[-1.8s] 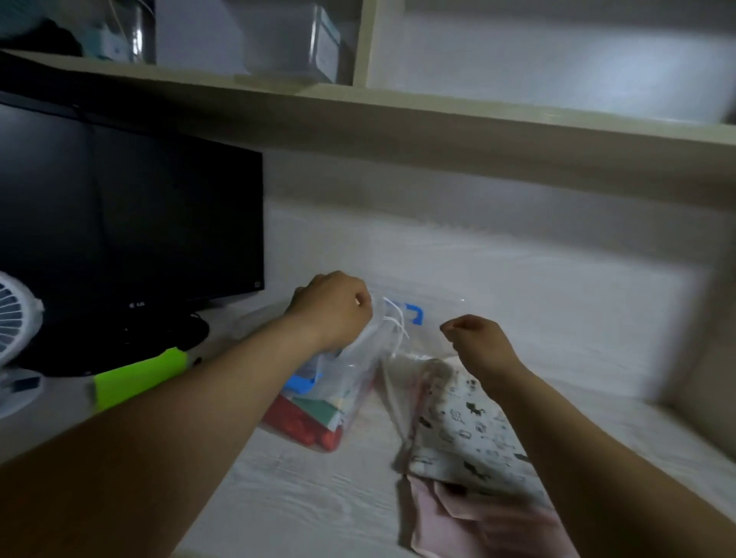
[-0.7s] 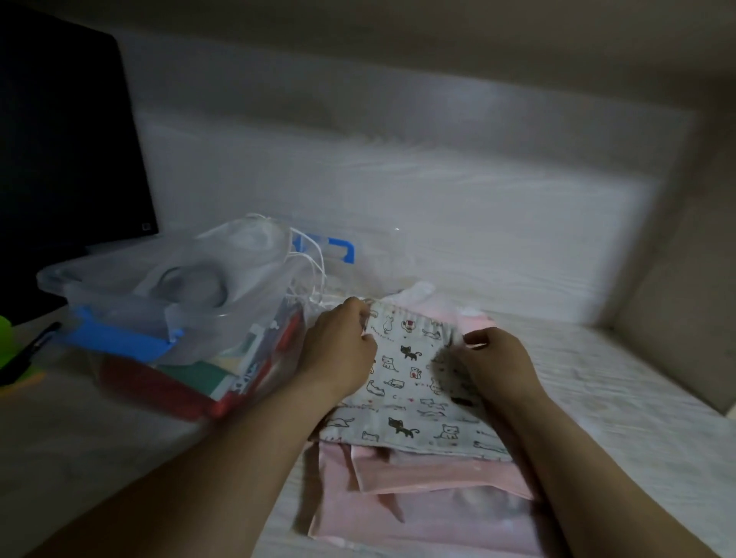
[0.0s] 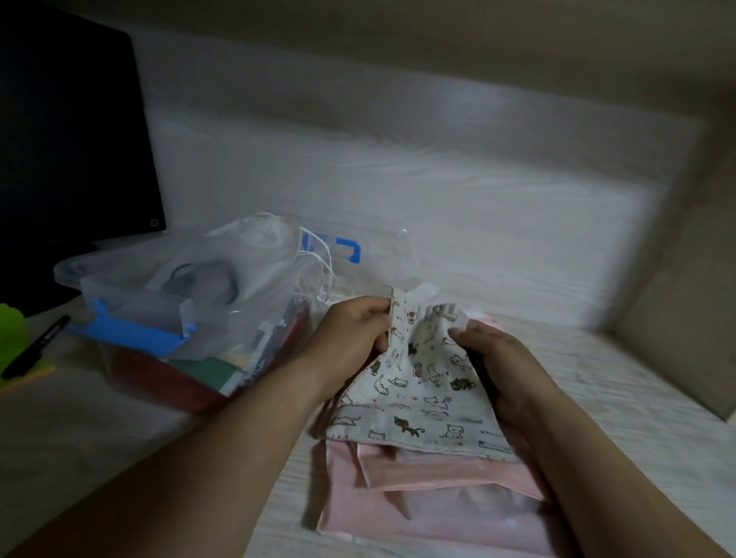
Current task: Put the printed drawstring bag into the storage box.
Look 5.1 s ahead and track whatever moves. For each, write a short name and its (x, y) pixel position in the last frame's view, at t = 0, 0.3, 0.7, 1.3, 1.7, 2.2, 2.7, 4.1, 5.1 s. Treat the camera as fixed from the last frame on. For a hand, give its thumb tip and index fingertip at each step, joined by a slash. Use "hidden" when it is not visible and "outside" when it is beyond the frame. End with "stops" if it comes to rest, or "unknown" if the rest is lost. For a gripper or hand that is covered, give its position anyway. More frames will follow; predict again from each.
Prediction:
white cat-print drawstring bag: (420, 380) (419, 379) (422, 380) (427, 384) (429, 396) (429, 408) (421, 411) (417, 417) (419, 410)
left hand: (389, 316)/(405, 317) (388, 323)/(400, 313) (399, 288)/(414, 289) (367, 289)/(403, 299) (348, 285)/(363, 309) (461, 341)/(446, 360) (408, 309)/(399, 340) (403, 274)/(434, 281) (422, 335)/(409, 347)
right hand: (452, 337)/(437, 332) (452, 338)/(434, 314) (459, 307)/(440, 320) (488, 309)/(464, 300) (510, 320)/(517, 332) (466, 291)/(440, 317) (424, 328)/(420, 347) (403, 359)/(404, 371) (430, 344)/(427, 347)

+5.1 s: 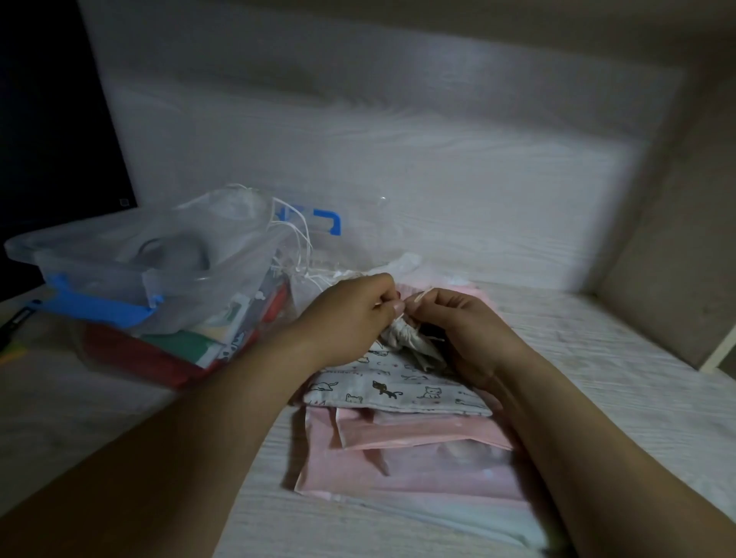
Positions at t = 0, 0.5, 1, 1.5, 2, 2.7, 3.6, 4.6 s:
white cat-print drawstring bag: (397, 370) (394, 373) (396, 375) (396, 375) (398, 373) (402, 354) (417, 345) (236, 262)
left hand: (401, 300)/(389, 313) (400, 320)/(396, 326) (395, 321)/(379, 323) (395, 323)/(391, 325) (400, 310)/(397, 313) (376, 299)/(372, 312) (378, 317)/(377, 321) (191, 255)/(189, 243)
right hand: (410, 309)/(407, 312) (403, 311)/(405, 319) (400, 312)/(405, 322) (398, 301)/(406, 314) (409, 296)/(412, 309) (430, 293)/(428, 298) (451, 300)/(442, 302) (214, 237)/(228, 239)

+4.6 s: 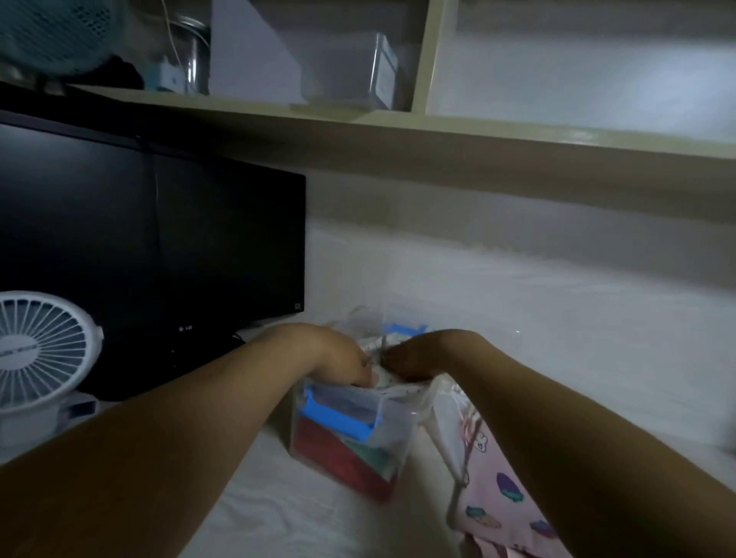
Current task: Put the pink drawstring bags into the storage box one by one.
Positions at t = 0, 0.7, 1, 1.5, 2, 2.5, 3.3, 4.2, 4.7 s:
white cat-print drawstring bag: (382, 370) (364, 350) stops
pink strawberry-and-rabbit print drawstring bag: (506, 489) (506, 489) (524, 484) (518, 486) (522, 490) (543, 509) (544, 508) (550, 505) (549, 528)
left hand: (380, 377)/(366, 359) (485, 367)/(480, 361) (500, 417)/(492, 420) (492, 434)/(485, 440) (492, 446)/(510, 451) (500, 465)/(519, 447) (518, 411)/(525, 412) (507, 394)/(516, 403) (493, 407)/(486, 413)
right hand: (386, 358)/(387, 355) (545, 375)/(532, 376) (580, 444)/(597, 476) (583, 455)/(606, 493) (581, 461)/(608, 503) (572, 460)/(558, 467) (582, 431)/(558, 429) (592, 424)/(578, 430) (625, 442)/(654, 462)

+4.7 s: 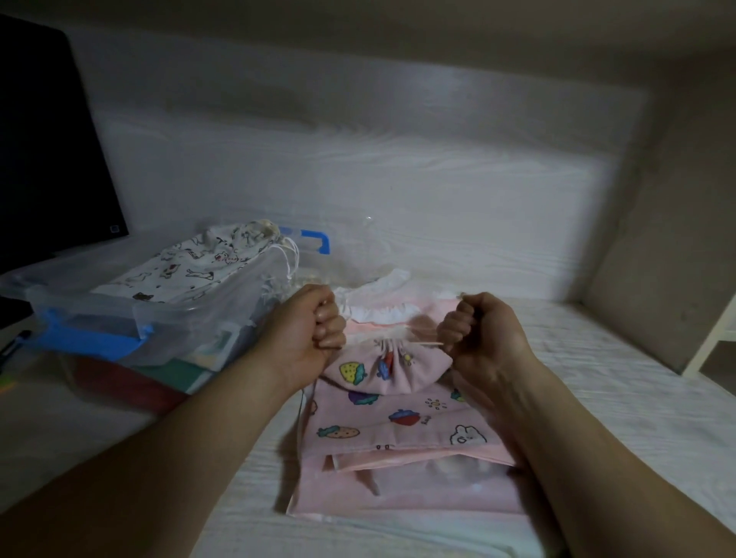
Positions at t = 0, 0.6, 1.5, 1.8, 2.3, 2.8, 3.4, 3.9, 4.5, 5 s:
pink strawberry-and-rabbit print drawstring bag: (393, 397) (394, 396) (391, 397) (389, 409) (384, 410) (391, 399) (391, 399) (390, 405) (393, 402) (392, 399)
left hand: (335, 296)/(321, 302) (404, 300)/(403, 314) (371, 287)/(374, 295) (370, 272)/(376, 274) (385, 276)/(401, 288) (383, 320)/(377, 338) (388, 338)/(386, 336) (381, 339)/(365, 346) (387, 324)/(385, 333) (376, 315)/(358, 336)
right hand: (460, 304)/(480, 316) (418, 280)/(402, 265) (390, 325)/(375, 326) (375, 350)/(367, 355) (373, 340)/(362, 350) (395, 326)/(401, 332) (394, 322)/(390, 329) (386, 326)/(383, 333) (397, 315)/(390, 322) (402, 313)/(401, 327)

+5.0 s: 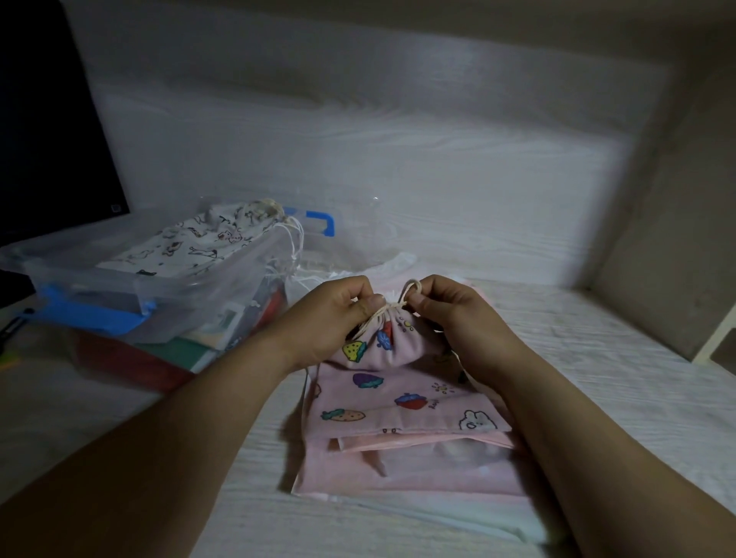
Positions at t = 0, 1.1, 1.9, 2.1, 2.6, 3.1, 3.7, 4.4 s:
pink strawberry-and-rabbit print drawstring bag: (399, 380) (415, 345) (222, 159) (177, 227) (201, 270) (189, 245) stops
frosted drawstring bag with yellowish contents: hidden (385, 353) (385, 353) (385, 353) (385, 353) (385, 353) (403, 356) (387, 356)
left hand: (382, 296)/(364, 318) (404, 307)/(393, 331) (160, 103)/(163, 93) (139, 192)/(135, 164) (189, 270)/(181, 279) (249, 197)/(250, 199) (364, 326)/(341, 317) (357, 286)/(354, 313)
right hand: (409, 295)/(408, 309) (455, 292)/(447, 307) (334, 142)/(333, 132) (264, 184)/(271, 192) (209, 265)/(224, 263) (288, 189)/(289, 189) (425, 307)/(450, 336) (415, 304)/(395, 300)

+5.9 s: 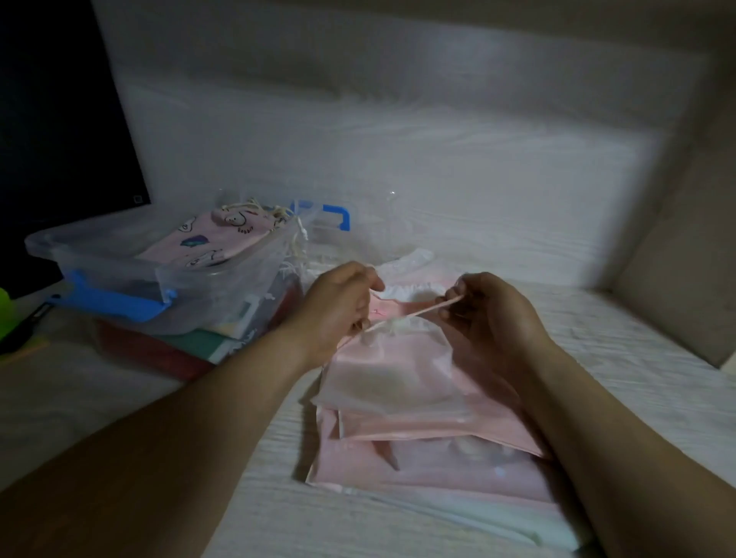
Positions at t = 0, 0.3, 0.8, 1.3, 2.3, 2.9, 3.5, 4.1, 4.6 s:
frosted drawstring bag with yellowish contents: (393, 370) (398, 371) (397, 379) (398, 389) (403, 388) (403, 391) (410, 391) stops
left hand: (371, 279)/(380, 289) (415, 308)/(408, 331) (397, 287)/(405, 299) (365, 250)/(385, 255) (397, 306)/(387, 321) (410, 322)/(404, 320) (408, 323)/(393, 325) (406, 322)/(391, 335) (401, 319)/(392, 330)
right hand: (460, 286)/(461, 291) (431, 270)/(415, 265) (396, 312)/(399, 329) (400, 320)/(396, 328) (410, 313)/(414, 315) (410, 309)/(411, 313) (409, 311)/(409, 314) (407, 308)/(406, 316) (403, 309)/(406, 317)

